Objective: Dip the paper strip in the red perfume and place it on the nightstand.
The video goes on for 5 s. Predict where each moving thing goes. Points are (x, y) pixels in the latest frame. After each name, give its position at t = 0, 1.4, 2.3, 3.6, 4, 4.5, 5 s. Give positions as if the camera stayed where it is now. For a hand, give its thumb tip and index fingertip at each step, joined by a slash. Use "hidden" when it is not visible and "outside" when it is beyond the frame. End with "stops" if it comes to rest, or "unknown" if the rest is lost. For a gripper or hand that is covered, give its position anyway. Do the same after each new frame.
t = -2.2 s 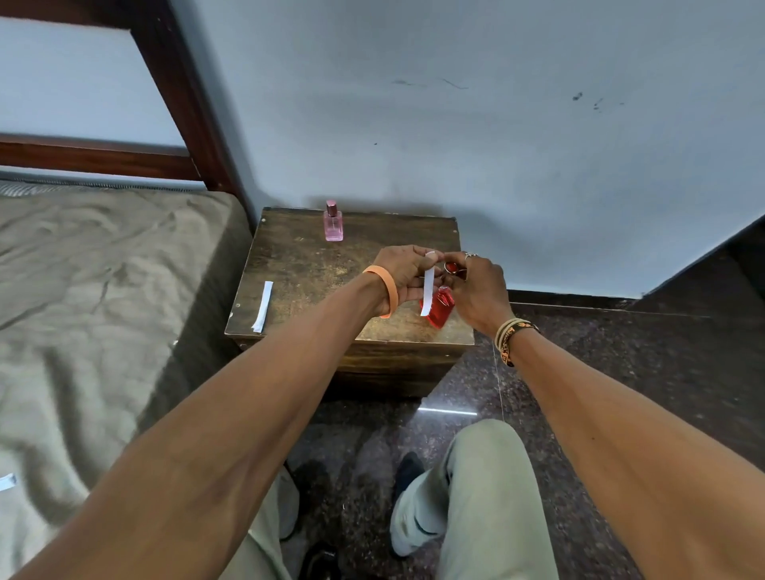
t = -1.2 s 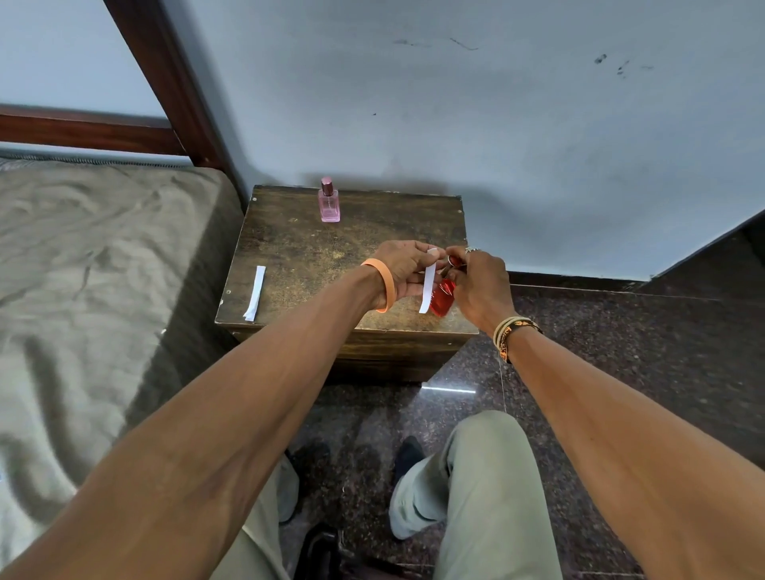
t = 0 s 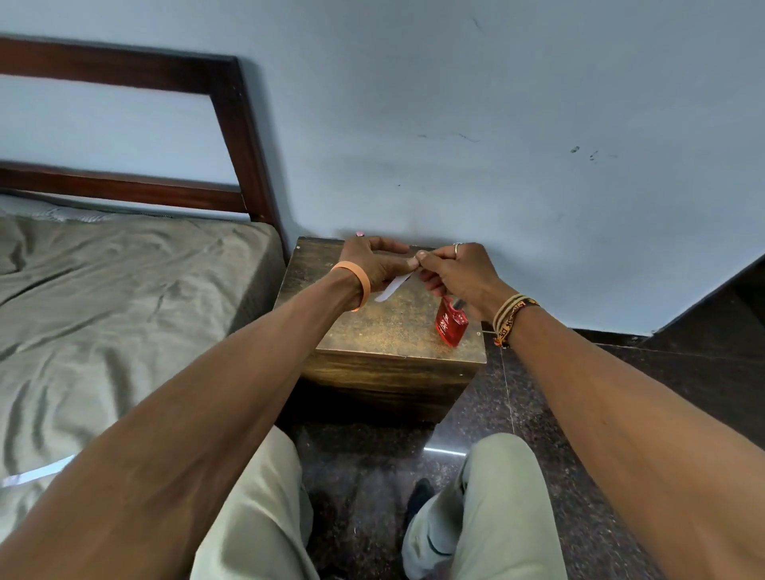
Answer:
white paper strip: (396, 283) (396, 307) (413, 313) (384, 254) (416, 278) (429, 257) (437, 273)
left hand: (416, 265)/(406, 255) (350, 244)/(344, 251) (354, 245)/(350, 248) (362, 264)/(361, 262) (396, 258)/(396, 258) (437, 245)/(433, 242) (439, 258)/(437, 260)
right hand: (417, 256)/(417, 268) (408, 282)/(413, 297) (413, 276)/(422, 290) (408, 238)/(403, 251) (431, 250)/(431, 258) (440, 232)/(441, 238) (441, 251)/(440, 255)

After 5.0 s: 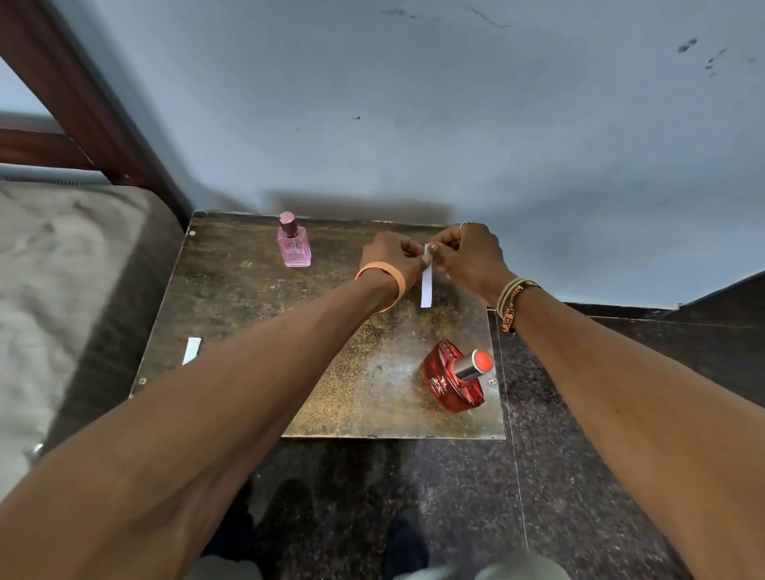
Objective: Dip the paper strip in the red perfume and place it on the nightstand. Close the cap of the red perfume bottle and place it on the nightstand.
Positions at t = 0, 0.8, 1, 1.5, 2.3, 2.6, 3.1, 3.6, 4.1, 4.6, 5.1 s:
red perfume bottle: (453, 377) (453, 377) (453, 377) (453, 377) (454, 372) (454, 371) (456, 361) (446, 260) (434, 245) stops
silver cap with red top: (473, 365) (473, 365) (473, 365) (473, 365) (474, 361) (473, 358) (478, 342) (465, 227) (446, 210) stops
left hand: (430, 256)/(427, 259) (422, 256)/(418, 258) (421, 263)/(418, 261) (412, 295)/(414, 285) (440, 409)/(450, 339) (436, 399)/(451, 337) (428, 381)/(443, 333) (422, 278)/(437, 236) (417, 248)/(418, 218) stops
right hand: (432, 244)/(431, 249) (427, 252)/(430, 249) (436, 253)/(435, 247) (509, 295)/(493, 281) (447, 446)/(491, 360) (447, 418)/(470, 372) (457, 382)/(465, 354) (465, 270)/(462, 248) (445, 245)/(441, 222) stops

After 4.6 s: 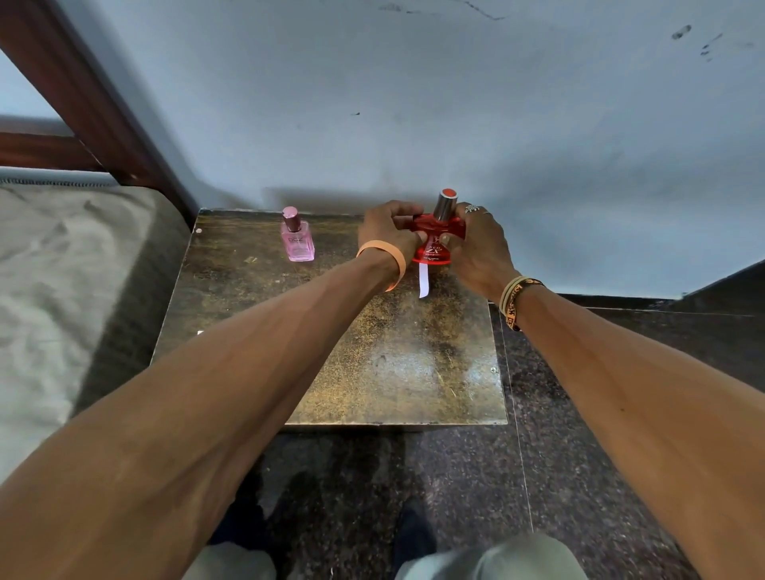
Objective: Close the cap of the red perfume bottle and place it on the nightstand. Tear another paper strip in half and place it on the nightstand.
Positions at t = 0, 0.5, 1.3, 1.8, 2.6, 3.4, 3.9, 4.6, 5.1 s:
stack of white paper strips: (202, 352) (202, 352) (202, 352) (202, 352) (202, 352) (202, 352) (214, 366) (229, 341) (240, 332)
left hand: (420, 242)/(419, 214) (419, 243)/(420, 214) (414, 230)/(415, 206) (437, 291)/(440, 263) (106, 531)/(87, 530) (124, 429)/(111, 423) (171, 357)/(169, 336) (201, 342)/(178, 327) (131, 360)/(99, 345)
right hand: (448, 236)/(442, 215) (448, 237)/(445, 215) (474, 232)/(501, 193) (561, 300)/(590, 233) unknown

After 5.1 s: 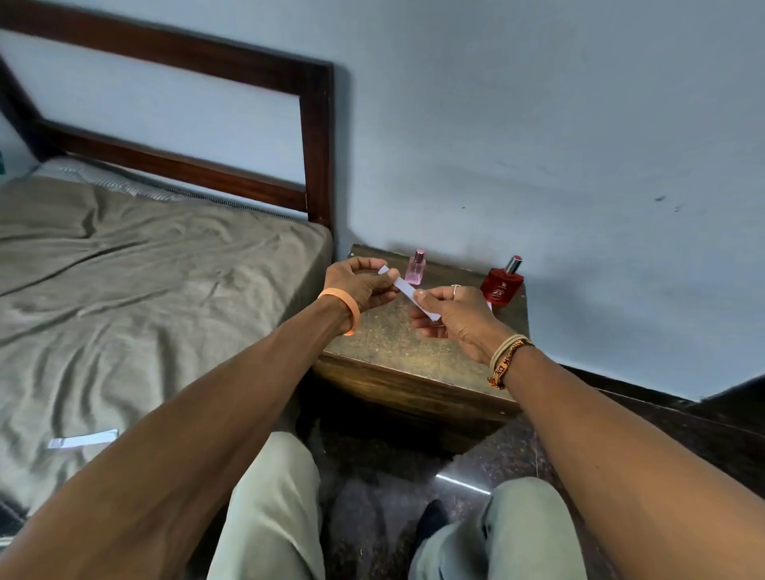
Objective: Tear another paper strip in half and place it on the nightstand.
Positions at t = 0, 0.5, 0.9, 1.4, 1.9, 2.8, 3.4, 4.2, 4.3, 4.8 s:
stack of white paper strips: (410, 293) (451, 296) (450, 288) (437, 287) (447, 291) (437, 328) (419, 336) (347, 326) (340, 323) (337, 320)
white paper strip: hidden hidden hidden hidden hidden hidden (435, 345) (363, 324) (359, 321) (358, 319)
left hand: (396, 277)/(386, 269) (421, 273)/(420, 267) (420, 274)/(416, 271) (413, 279)/(406, 274) (414, 277)/(410, 272) (412, 289)/(416, 283) (402, 304)/(403, 307) (355, 314)/(353, 312) (353, 309)/(349, 307) (348, 312)/(346, 308)
right hand: (413, 298)/(413, 303) (451, 286)/(452, 294) (447, 290)/(452, 286) (442, 281)/(445, 273) (431, 288)/(435, 292) (416, 301)/(419, 301) (400, 307)/(409, 324) (357, 306)/(357, 310) (355, 303)/(354, 308) (359, 311)/(356, 312)

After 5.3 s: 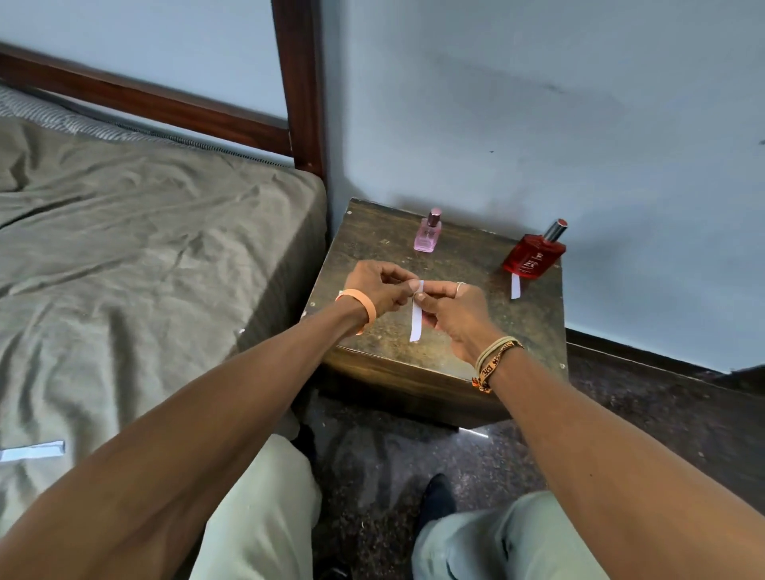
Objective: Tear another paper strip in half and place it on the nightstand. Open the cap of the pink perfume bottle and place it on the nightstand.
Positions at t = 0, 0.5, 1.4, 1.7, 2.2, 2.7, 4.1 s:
white paper strip: (417, 312) (454, 329) (442, 328) stops
pink perfume bottle: (427, 236) (427, 236) (427, 236) (427, 236) (447, 246) (553, 315) (545, 361)
pink perfume cap: (434, 216) (434, 216) (434, 216) (434, 216) (456, 226) (572, 298) (561, 344)
left hand: (417, 288)/(416, 284) (452, 301)/(453, 306) (427, 263)/(422, 250) (421, 237)/(415, 214) (443, 251)/(445, 235) (548, 317)/(550, 305) (561, 350)/(571, 333)
right hand: (415, 296)/(414, 290) (449, 315)/(454, 312) (460, 289)/(472, 274) (433, 246)/(456, 217) (439, 246)/(445, 237) (542, 316)/(553, 303) (543, 359)/(544, 355)

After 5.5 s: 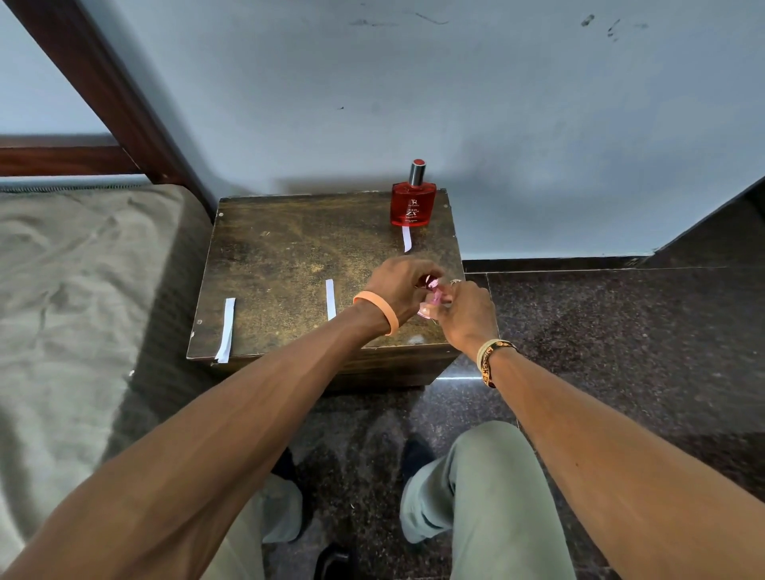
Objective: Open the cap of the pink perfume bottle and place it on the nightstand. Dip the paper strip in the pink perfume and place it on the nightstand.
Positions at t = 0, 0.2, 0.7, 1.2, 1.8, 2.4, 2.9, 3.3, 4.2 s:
pink perfume cap: (432, 283) (432, 283) (424, 272) (326, 248) (217, 260) (234, 278) stops
left hand: (432, 289)/(439, 274) (437, 291)/(442, 277) (427, 284)/(428, 254) (330, 266)/(323, 229) (223, 273)/(215, 253) (231, 292)/(224, 266) (275, 264)/(279, 253) (327, 279)/(332, 269) (336, 298)/(331, 286)
right hand: (424, 304)/(432, 300) (421, 307)/(429, 299) (426, 299)/(436, 265) (326, 253)/(331, 234) (234, 271)/(217, 256) (252, 281)/(245, 272) (340, 265)/(329, 250) (365, 279)/(355, 259) (355, 297)/(343, 275)

